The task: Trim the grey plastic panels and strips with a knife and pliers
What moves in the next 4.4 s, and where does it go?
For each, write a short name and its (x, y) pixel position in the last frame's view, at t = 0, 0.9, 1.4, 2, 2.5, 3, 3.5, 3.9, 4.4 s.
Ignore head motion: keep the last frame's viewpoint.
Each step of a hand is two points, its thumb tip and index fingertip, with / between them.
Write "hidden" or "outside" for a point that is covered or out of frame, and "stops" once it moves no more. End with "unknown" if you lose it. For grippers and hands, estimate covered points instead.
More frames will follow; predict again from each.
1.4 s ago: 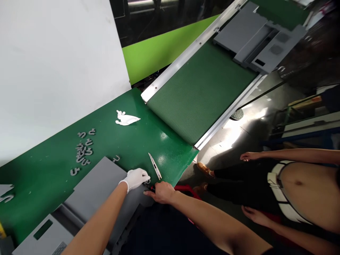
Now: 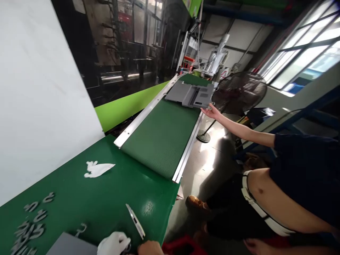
red and black cutting pliers: (133, 252) outside outside outside (131, 244) (98, 254) outside outside (86, 254)
small grey plastic hook: (127, 247) (133, 252) (138, 249) (100, 222) (71, 201) stops
small grey plastic hook: (82, 229) (82, 229) (82, 229) (82, 229) (82, 233) (83, 239) (81, 243) (80, 243) (84, 241)
left hand: (127, 237)/(124, 250) (131, 247)/outside (134, 247)/(131, 254) (31, 231)/(35, 234) (95, 225)/(82, 244) (90, 224)/(73, 246) (90, 225)/(78, 244) (90, 225)/(80, 242) (93, 224)/(83, 241)
right hand: (132, 249)/(139, 246) outside outside outside outside outside outside outside outside

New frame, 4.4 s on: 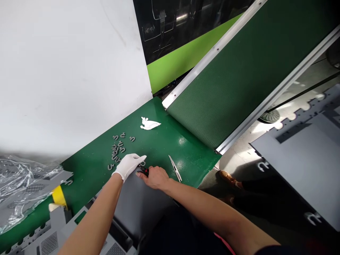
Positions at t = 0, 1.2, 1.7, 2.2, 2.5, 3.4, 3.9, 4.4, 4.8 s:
large grey plastic panel: (127, 212) (134, 202) (131, 215) (102, 253) outside outside outside outside outside
red and black cutting pliers: (144, 171) (176, 161) (183, 161) stops
silver utility knife: (175, 169) (175, 169) (171, 164) (182, 185) (179, 204) outside outside outside outside
small grey plastic hook: (142, 164) (153, 132) stops
left hand: (147, 156)/(142, 163) (137, 162)/(137, 159) (118, 172)/(118, 183) (18, 190)/(17, 209) (76, 170)/(82, 188) (88, 158)/(98, 169) unknown
right hand: (136, 174)/(149, 174) (173, 163)/(177, 165) (173, 175)/(173, 167) (176, 176)/(177, 182) (172, 198)/(176, 198) outside outside outside outside

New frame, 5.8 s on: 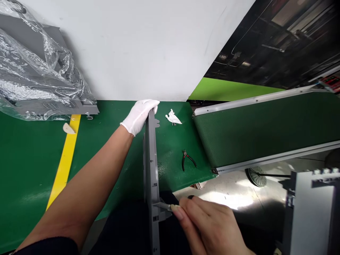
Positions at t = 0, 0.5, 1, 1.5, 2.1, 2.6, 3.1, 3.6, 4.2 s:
large grey plastic panel: (152, 183) (149, 175) (148, 165) (149, 158) (150, 159) (150, 161) stops
silver utility knife: (172, 208) (173, 182) (168, 130) (156, 114) (157, 115) (157, 116) (158, 118) (158, 118) (169, 110)
left hand: (159, 103)/(154, 115) (158, 103)/(158, 108) (149, 97)/(154, 109) (150, 96)/(154, 108) (152, 96)/(155, 109) (152, 96)/(155, 109) (152, 95)/(154, 109) (152, 95)/(154, 109) (152, 98)/(156, 108)
right hand: (179, 208)/(180, 218) (176, 185)/(182, 201) (170, 128)/(182, 143) (158, 110)/(166, 122) (159, 112)/(168, 123) (160, 115)/(169, 124) (160, 116)/(169, 125) (160, 117)/(170, 125) (170, 109)/(177, 126)

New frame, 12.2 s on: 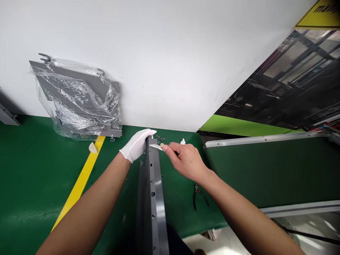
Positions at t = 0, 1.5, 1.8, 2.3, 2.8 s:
large grey plastic panel: (153, 202) (154, 202) (154, 205) (156, 220) (157, 221)
silver utility knife: (163, 148) (170, 165) (179, 188) outside outside
left hand: (157, 137)/(154, 139) (159, 146)/(152, 128) (162, 165)/(148, 136) (167, 187)/(168, 189) (166, 186)/(162, 194)
right hand: (163, 147)/(175, 159) (171, 163)/(187, 176) (180, 188)/(195, 204) outside outside

